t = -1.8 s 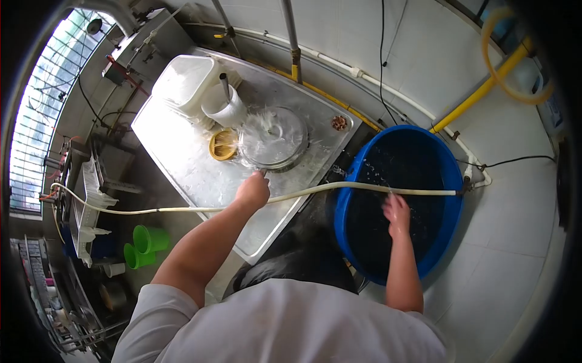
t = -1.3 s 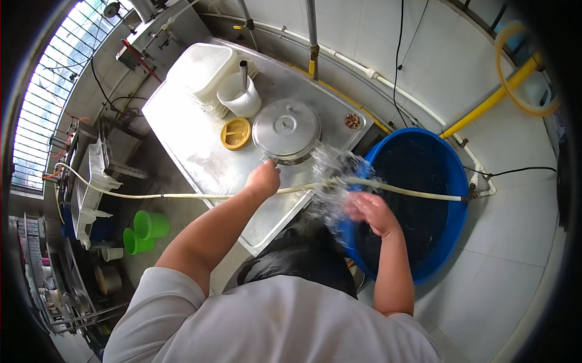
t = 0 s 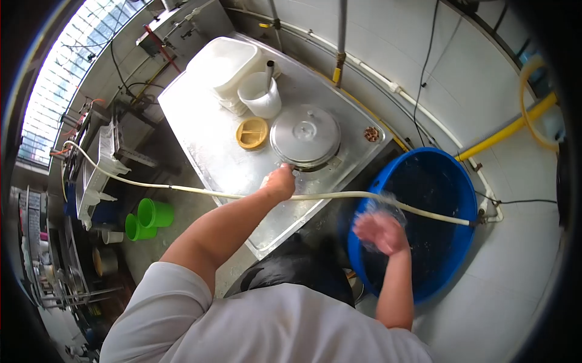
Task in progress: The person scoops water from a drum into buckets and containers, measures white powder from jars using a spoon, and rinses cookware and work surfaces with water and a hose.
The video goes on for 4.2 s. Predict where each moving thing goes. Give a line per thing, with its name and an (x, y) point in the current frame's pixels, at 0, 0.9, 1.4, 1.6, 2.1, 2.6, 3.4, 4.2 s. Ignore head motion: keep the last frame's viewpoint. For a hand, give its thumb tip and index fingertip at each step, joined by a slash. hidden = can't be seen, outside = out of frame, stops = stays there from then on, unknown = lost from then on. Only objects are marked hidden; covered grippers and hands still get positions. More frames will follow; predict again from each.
right hand: (385, 214)/(372, 217) (403, 200)/(396, 196) (392, 200)/(379, 200) (408, 203)/(400, 203) (381, 211)/(369, 211) (408, 241)/(400, 241) (386, 226)/(375, 230) (334, 243)/(326, 239)

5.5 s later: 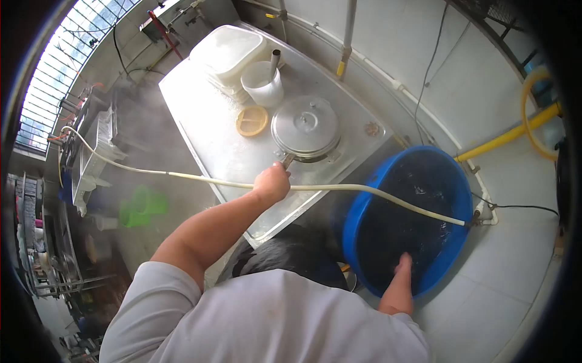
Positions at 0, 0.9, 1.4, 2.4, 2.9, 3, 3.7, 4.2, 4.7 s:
steel pressure cooker: (306, 128) (306, 129) (304, 130) (297, 129) (296, 127) (297, 128) (282, 134) (273, 138) (275, 135)
right hand: (405, 244)/(401, 244) (388, 215)/(377, 216) (407, 240)/(407, 243) (385, 221)/(375, 221) (404, 245)/(399, 246) (399, 244)/(392, 245) (346, 180)/(348, 177) (325, 166)/(329, 160) (358, 205)/(362, 213)

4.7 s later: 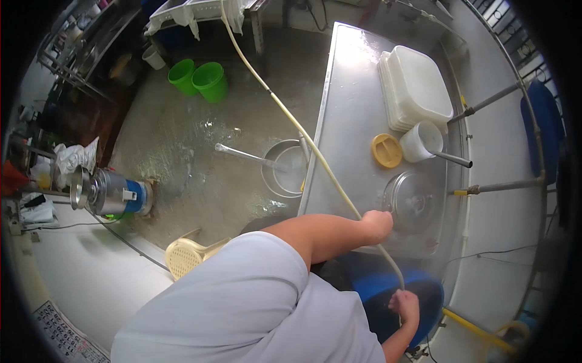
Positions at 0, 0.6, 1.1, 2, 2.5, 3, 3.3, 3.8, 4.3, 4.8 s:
steel pressure cooker: (411, 201) (421, 211) (421, 212) (418, 217) (399, 198) (400, 195) stops
left hand: (381, 229)/(381, 224) (385, 228)/(380, 221) (386, 228)/(380, 221) (383, 233)/(380, 228) (230, 205)/(227, 203) (178, 202)/(176, 202) (175, 192)/(176, 192) (190, 195)/(190, 190) (188, 197)/(187, 189) (166, 191)/(166, 185)
right hand: (399, 291)/(394, 296) (369, 325)/(365, 323) (420, 295)/(416, 289) (411, 251)/(411, 245) (384, 211)/(391, 210) (391, 214)/(387, 215) (389, 214)/(390, 216) (387, 215)/(385, 215) (389, 213)/(387, 213) (390, 211)/(391, 210)

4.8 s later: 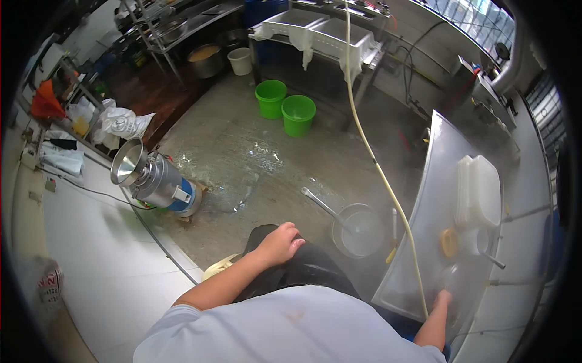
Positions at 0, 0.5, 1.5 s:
long cream hose: (395, 200) (395, 200) (348, 76)
left hand: (302, 242)/(297, 234) (286, 208)/(280, 203) (225, 122)/(223, 124)
right hand: (443, 291)/(442, 290) (441, 290)/(442, 292) (370, 153)/(380, 151)

